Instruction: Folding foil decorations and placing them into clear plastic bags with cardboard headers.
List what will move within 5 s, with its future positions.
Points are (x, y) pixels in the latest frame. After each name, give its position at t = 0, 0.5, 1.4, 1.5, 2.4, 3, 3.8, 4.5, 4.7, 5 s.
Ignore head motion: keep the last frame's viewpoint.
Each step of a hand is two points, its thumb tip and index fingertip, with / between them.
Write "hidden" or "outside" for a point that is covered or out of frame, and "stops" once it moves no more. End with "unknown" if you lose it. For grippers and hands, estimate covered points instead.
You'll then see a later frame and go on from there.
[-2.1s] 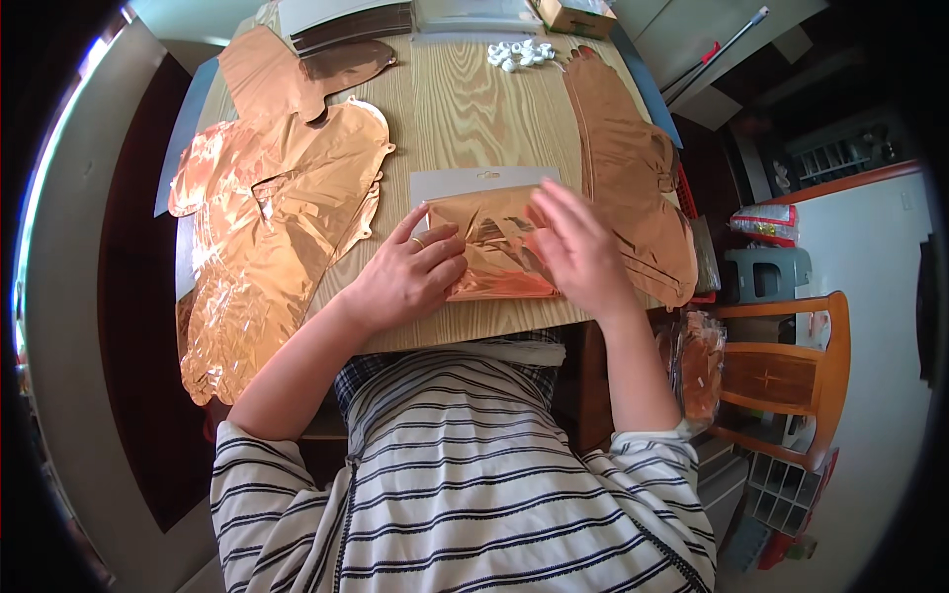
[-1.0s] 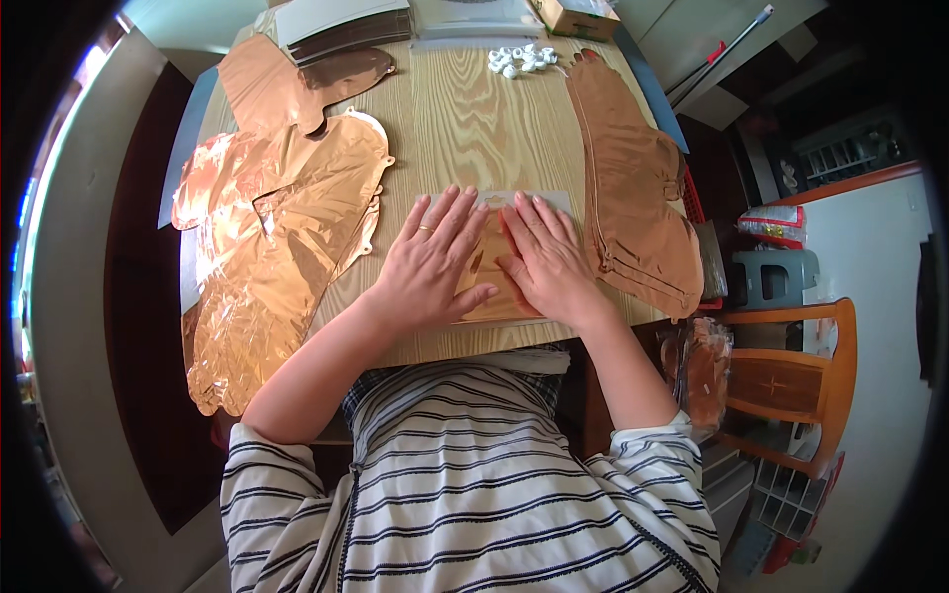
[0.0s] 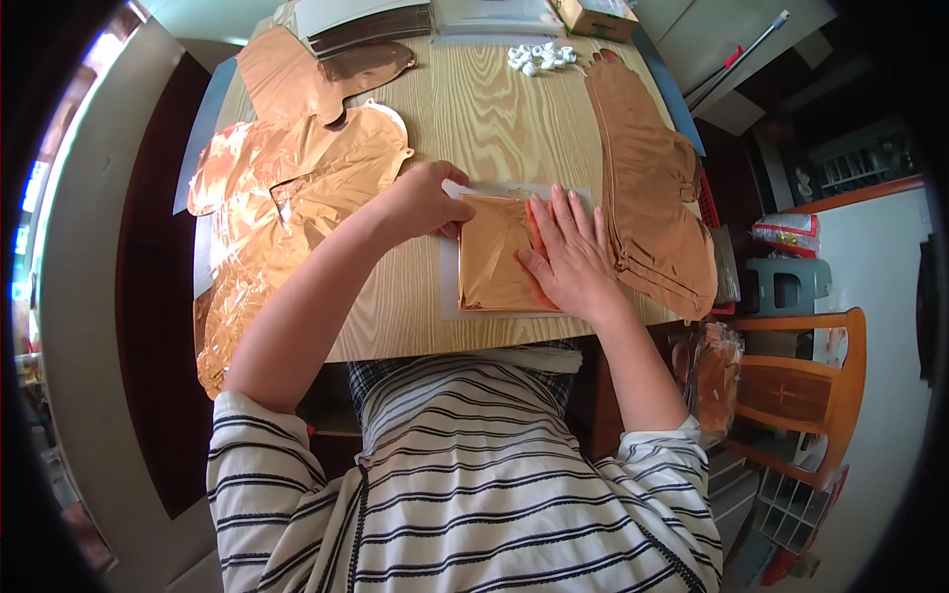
folded copper foil balloon: (512, 254) (511, 255) (520, 256) (520, 257) (529, 306) (530, 323) (501, 332) (618, 272) (633, 264) (626, 255)
white cardboard header card: (515, 249) (515, 249) (515, 249) (515, 249) (525, 301) (528, 318) (503, 325) (612, 270) (627, 264) (620, 255)
left hand: (469, 210)/(463, 189) (462, 212)/(450, 179) (508, 276)/(487, 206) (508, 276)/(487, 207) (517, 323)/(495, 253) (499, 306)/(492, 255) (488, 273)/(480, 274) (483, 13)/(475, 5) (481, 16)/(473, 7) (476, 0)/(467, 3)

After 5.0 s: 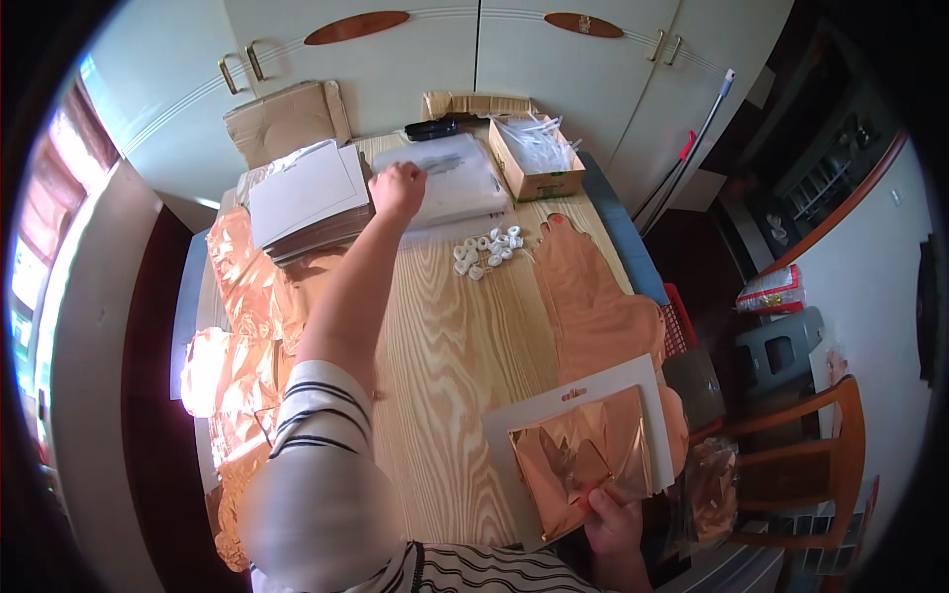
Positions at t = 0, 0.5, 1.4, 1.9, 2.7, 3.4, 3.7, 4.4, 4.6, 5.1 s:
folded copper foil balloon: (583, 457) (564, 539) (488, 572) (505, 553) (489, 561) (482, 543) (480, 545) (472, 545) (468, 543) (456, 544)
white cardboard header card: (581, 449) (559, 527) (481, 569) (502, 548) (490, 554) (480, 536) (478, 537) (470, 538) (467, 536) (457, 538)
clear plastic bag with warning text: (437, 173) (442, 424) (445, 462) (436, 466) (427, 478) (431, 493) (433, 497) (430, 514) (424, 517) (433, 520)
left hand: (423, 176)/(416, 178) (437, 451)/(428, 448) (440, 494)/(437, 486) (435, 508)/(443, 498) (439, 513)/(431, 506) (456, 544)/(457, 535) (450, 550)/(449, 545) (442, 567)/(459, 552) (444, 565)/(459, 549) (470, 567)/(483, 549)
right hand: (592, 496)/(596, 470) (585, 563)/(578, 560) (518, 584)/(514, 573) (529, 573)/(530, 564) (513, 579)/(509, 577) (488, 565)/(479, 567) (485, 566)/(475, 569) (479, 570)/(469, 566) (477, 572)/(464, 566) (474, 572)/(460, 564)

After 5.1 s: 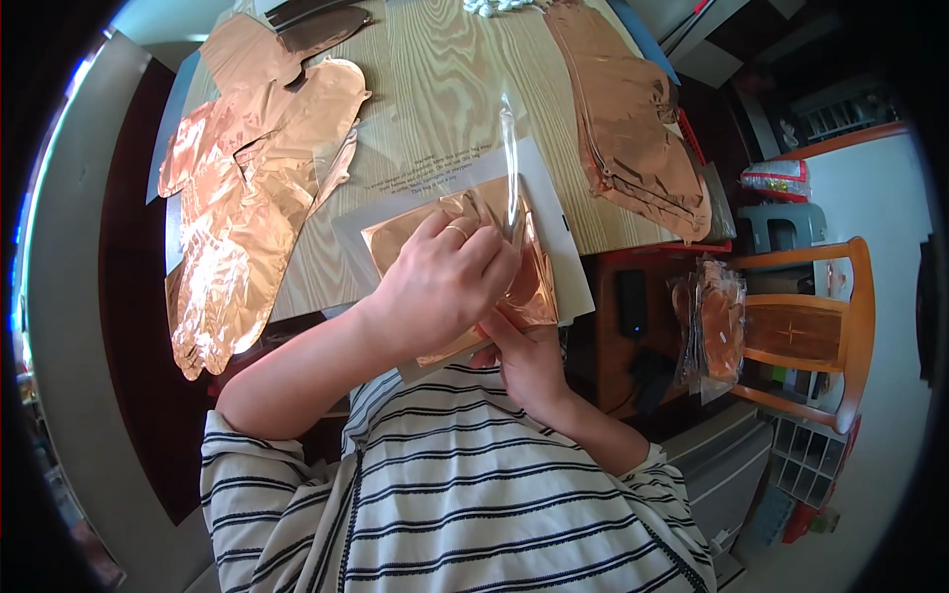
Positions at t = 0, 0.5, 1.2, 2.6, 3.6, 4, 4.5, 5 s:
folded copper foil balloon: (463, 267) (453, 263) (455, 268) (441, 265) (430, 253) (426, 250) (429, 251) (453, 226)
white cardboard header card: (464, 258) (453, 258) (455, 263) (441, 267) (429, 256) (427, 252) (428, 253) (452, 226)
clear plastic bag with warning text: (437, 190) (429, 216) (440, 219) (431, 229) (422, 215) (419, 219) (422, 220) (452, 229)
left hand: (483, 283)/(500, 245) (479, 311)/(500, 265) (420, 336)/(381, 265) (411, 371)/(426, 305) (445, 323)/(447, 294) (432, 321)/(446, 295) (445, 312)/(455, 293) (472, 317)/(496, 320)
right hand: (486, 306)/(467, 304) (474, 314)/(460, 302) (480, 300)/(466, 301) (491, 320)/(481, 295) (474, 314)/(460, 286) (476, 312)/(456, 292) (475, 331)/(459, 303) (485, 308)/(477, 276)

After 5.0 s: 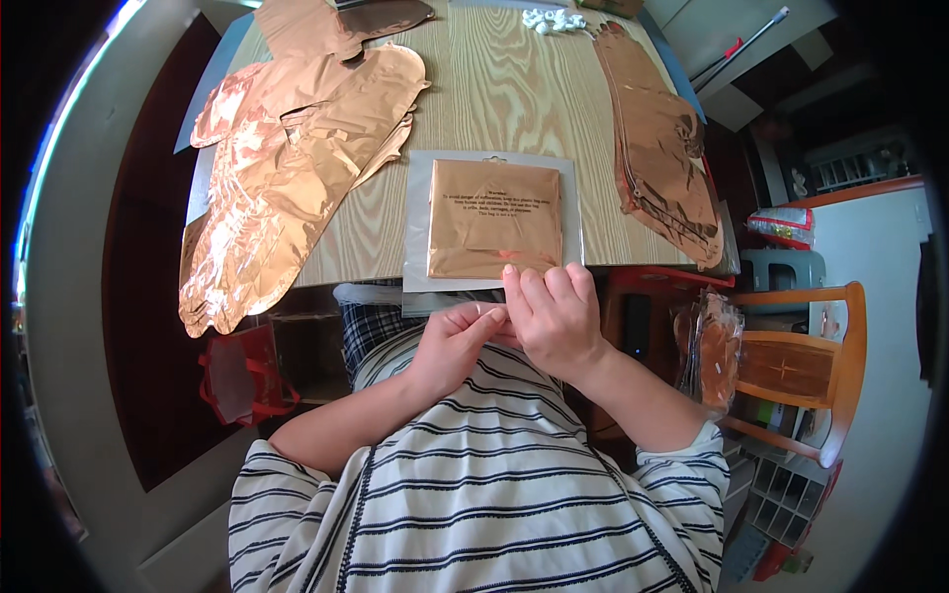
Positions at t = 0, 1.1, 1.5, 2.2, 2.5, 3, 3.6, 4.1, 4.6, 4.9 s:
left hand: (501, 310)/(521, 316) (498, 369)/(488, 367) (476, 289)/(483, 222) (461, 284)/(473, 259) (469, 282)/(475, 264) (470, 283)/(478, 263) (469, 286)/(475, 269) (472, 291)/(475, 272) (482, 304)/(479, 263) (517, 266)/(486, 171)
right hand: (517, 301)/(514, 269) (509, 293)/(522, 257) (559, 289)/(572, 267) (542, 316)/(552, 298) (507, 316)/(517, 274) (490, 319)/(505, 257) (503, 320)/(520, 277) (471, 210)/(491, 151) unknown

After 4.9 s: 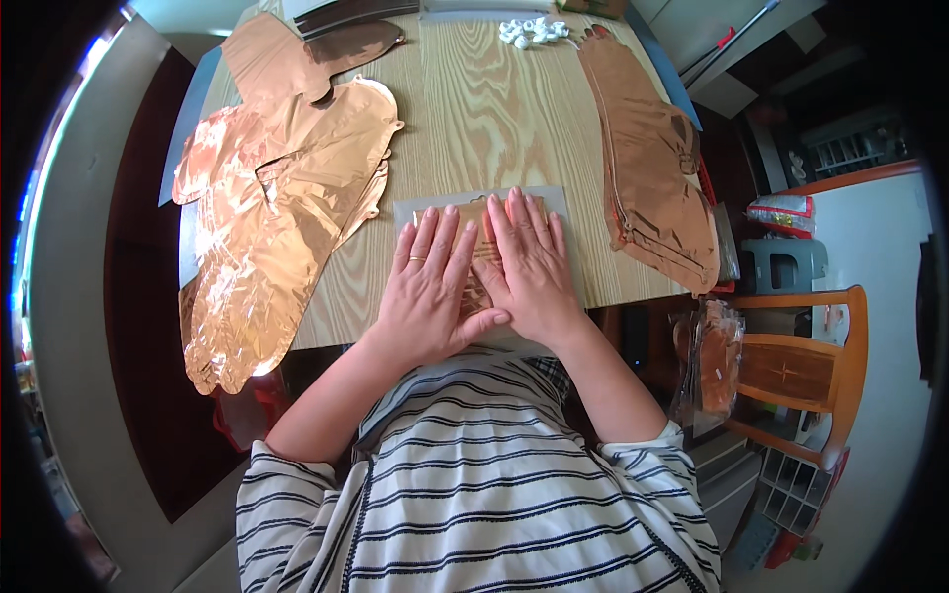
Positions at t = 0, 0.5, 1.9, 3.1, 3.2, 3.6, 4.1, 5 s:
folded copper foil balloon: (480, 262) (480, 262) (480, 262) (480, 262) (480, 262) (482, 236) (486, 239) (477, 223)
white cardboard header card: (483, 259) (483, 259) (483, 259) (483, 259) (483, 259) (485, 236) (487, 240) (479, 223)
clear plastic bag with warning text: (483, 267) (483, 267) (483, 267) (483, 267) (483, 267) (486, 242) (488, 246) (481, 230)
thin translucent straw: hidden hidden outside hidden hidden (557, 322) (565, 276) (558, 248)
left hand: (504, 319)/(467, 221) (492, 325)/(474, 220) (477, 304)/(478, 258) (502, 298)/(507, 256) (513, 300)/(518, 261) (514, 292)/(514, 276) (509, 319)/(518, 283) (497, 299)/(506, 268)
right hand: (479, 262)/(500, 196) (545, 314)/(551, 273) outside (611, 204)/(602, 201) (604, 266)/(602, 260) (576, 334)/(583, 328) (566, 322)/(577, 288) (576, 314)/(586, 306)

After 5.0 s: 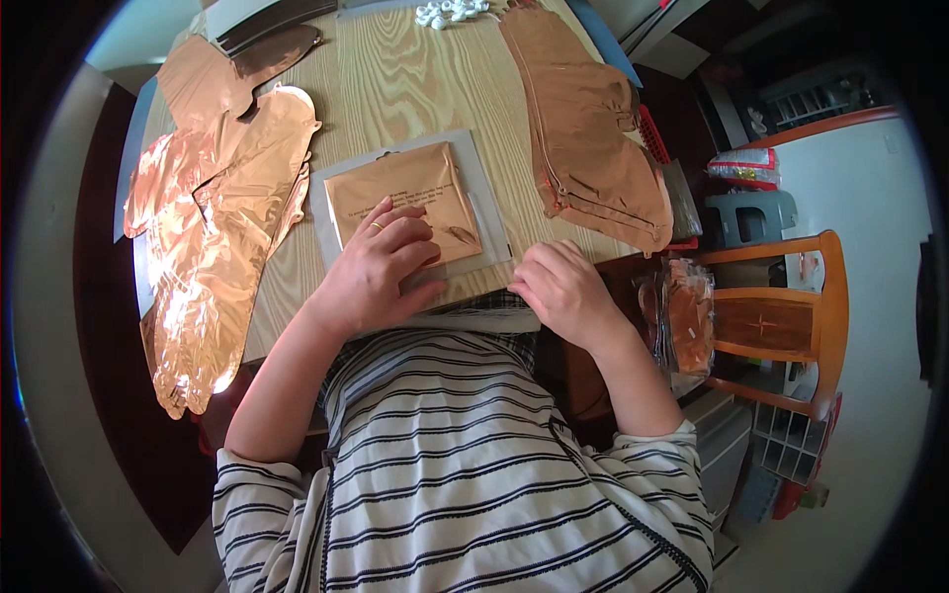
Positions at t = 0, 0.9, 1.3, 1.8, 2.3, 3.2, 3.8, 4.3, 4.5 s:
folded copper foil balloon: (403, 211) (406, 211) (406, 212) (406, 213) (399, 220) (399, 220) (399, 220) (399, 220) (419, 244)
white cardboard header card: (406, 211) (409, 211) (409, 212) (409, 212) (401, 222) (401, 222) (401, 222) (401, 222) (420, 247)
clear plastic bag with warning text: (409, 216) (410, 217) (411, 217) (411, 218) (403, 226) (403, 226) (403, 226) (403, 226) (422, 250)
right hand: (517, 289)/(525, 279) (518, 285)/(524, 279) (507, 350)/(514, 347) (516, 294)/(523, 294) (489, 318)/(501, 309) (486, 286)/(492, 279) (505, 313)/(494, 255) (508, 300)/(505, 283) (508, 302)/(509, 290)

